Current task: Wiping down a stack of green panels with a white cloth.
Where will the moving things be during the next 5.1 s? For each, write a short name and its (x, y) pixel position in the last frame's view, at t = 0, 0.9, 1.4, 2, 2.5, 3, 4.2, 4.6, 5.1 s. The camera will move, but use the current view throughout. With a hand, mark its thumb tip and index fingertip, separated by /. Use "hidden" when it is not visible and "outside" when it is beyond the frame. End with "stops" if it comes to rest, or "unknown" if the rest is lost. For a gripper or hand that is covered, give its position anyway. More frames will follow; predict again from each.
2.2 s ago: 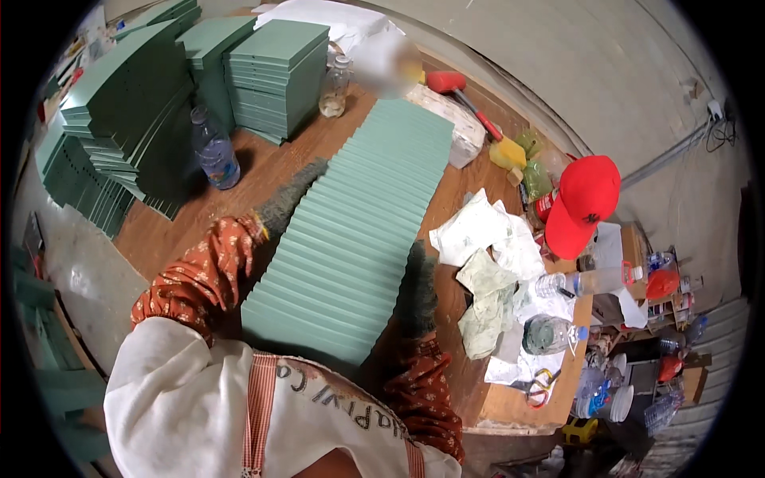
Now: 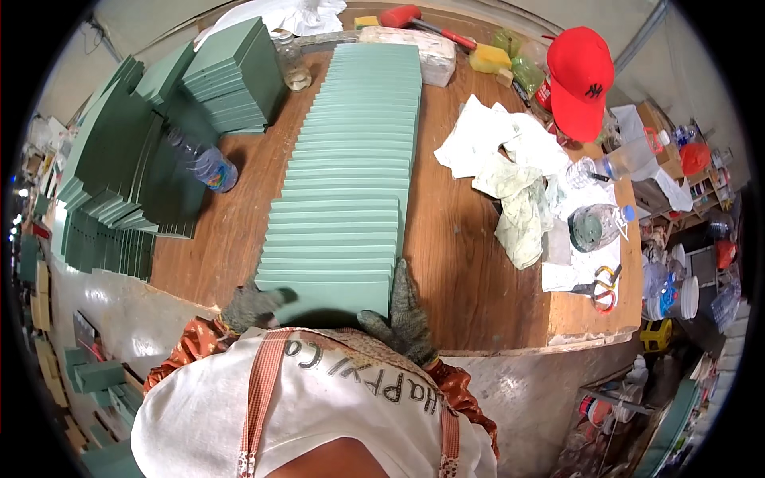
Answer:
row of upright green panels: (347, 185) (352, 184) (357, 156) stops
white sanding block with green face: (557, 243) (557, 243) (557, 243) (557, 243) (557, 243) (590, 252) (356, 37) (418, 36) (448, 46)
left hand: (283, 298)/(288, 282) (286, 239)/(290, 210) (304, 99)/(304, 89) (324, 81)/(324, 95) (258, 202)/(261, 185) (248, 211)/(260, 174) (344, 133)/(350, 123) (341, 138)/(342, 127) (340, 130)/(348, 126)
right hand: (360, 315)/(402, 264) (438, 224)/(424, 206) (458, 117)/(446, 104) (437, 120)/(425, 104) (563, 241)/(575, 236) (583, 277)/(603, 247) (389, 50)/(364, 39) (441, 49)/(419, 39) (464, 53)/(444, 43)

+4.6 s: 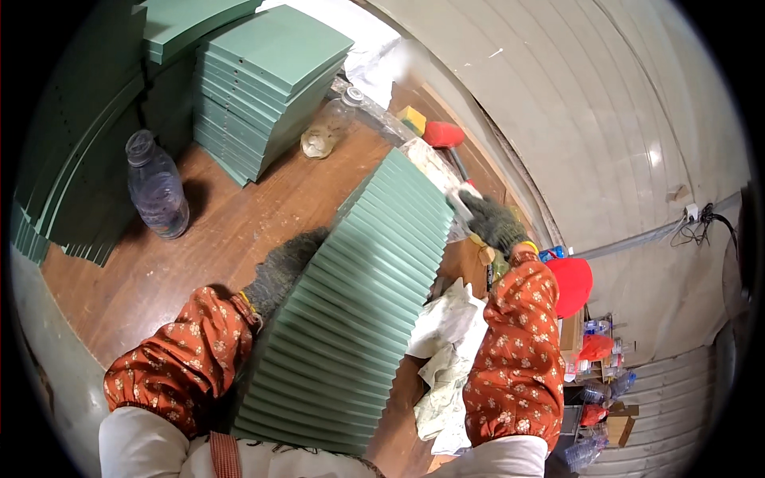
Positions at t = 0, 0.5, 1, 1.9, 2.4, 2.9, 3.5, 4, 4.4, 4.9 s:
white sanding block with green face: (465, 201) (477, 220) (466, 208) (428, 153) (427, 148) (424, 166) (445, 171) (435, 177) (425, 173) (370, 159)
left hand: (331, 260)/(334, 240) (335, 252)/(341, 245) (299, 240)/(311, 235) (332, 250)/(335, 232) (366, 189)/(368, 181) (368, 197)/(375, 185) (369, 201)/(375, 196) (366, 199)/(373, 186) (377, 200)/(385, 190) (357, 196)/(360, 192)
right hand: (469, 220)/(458, 194) (480, 229)/(471, 208) (474, 228)/(467, 201) (431, 175)/(428, 149) (440, 173)/(426, 148) (437, 195)/(428, 160) (476, 166)/(447, 166) (466, 175)/(439, 176) (437, 180)/(432, 177) (360, 166)/(389, 153)

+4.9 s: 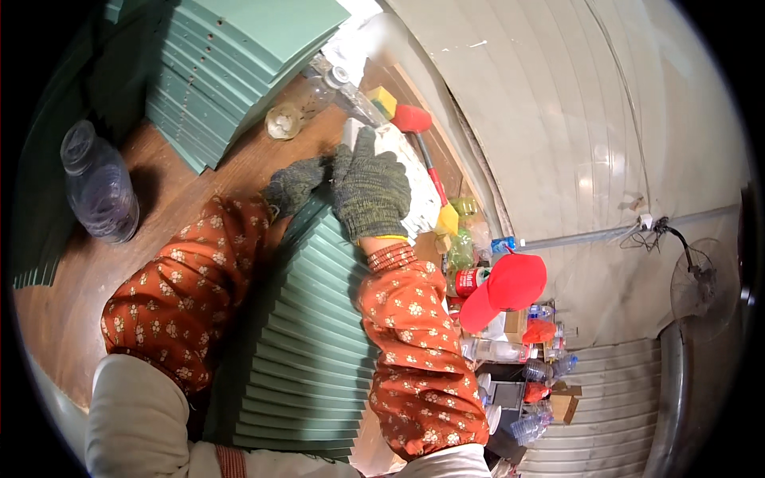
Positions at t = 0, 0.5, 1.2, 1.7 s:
white sanding block with green face: (355, 146) (423, 143) (394, 138) (425, 164)
left hand: (323, 176)/(326, 171) (348, 175)/(343, 175) (353, 183)/(357, 176) (344, 183)/(347, 177)
right hand: (341, 152)/(372, 138) (422, 129)/(417, 136) (387, 153)/(399, 119) (437, 161)/(429, 155)

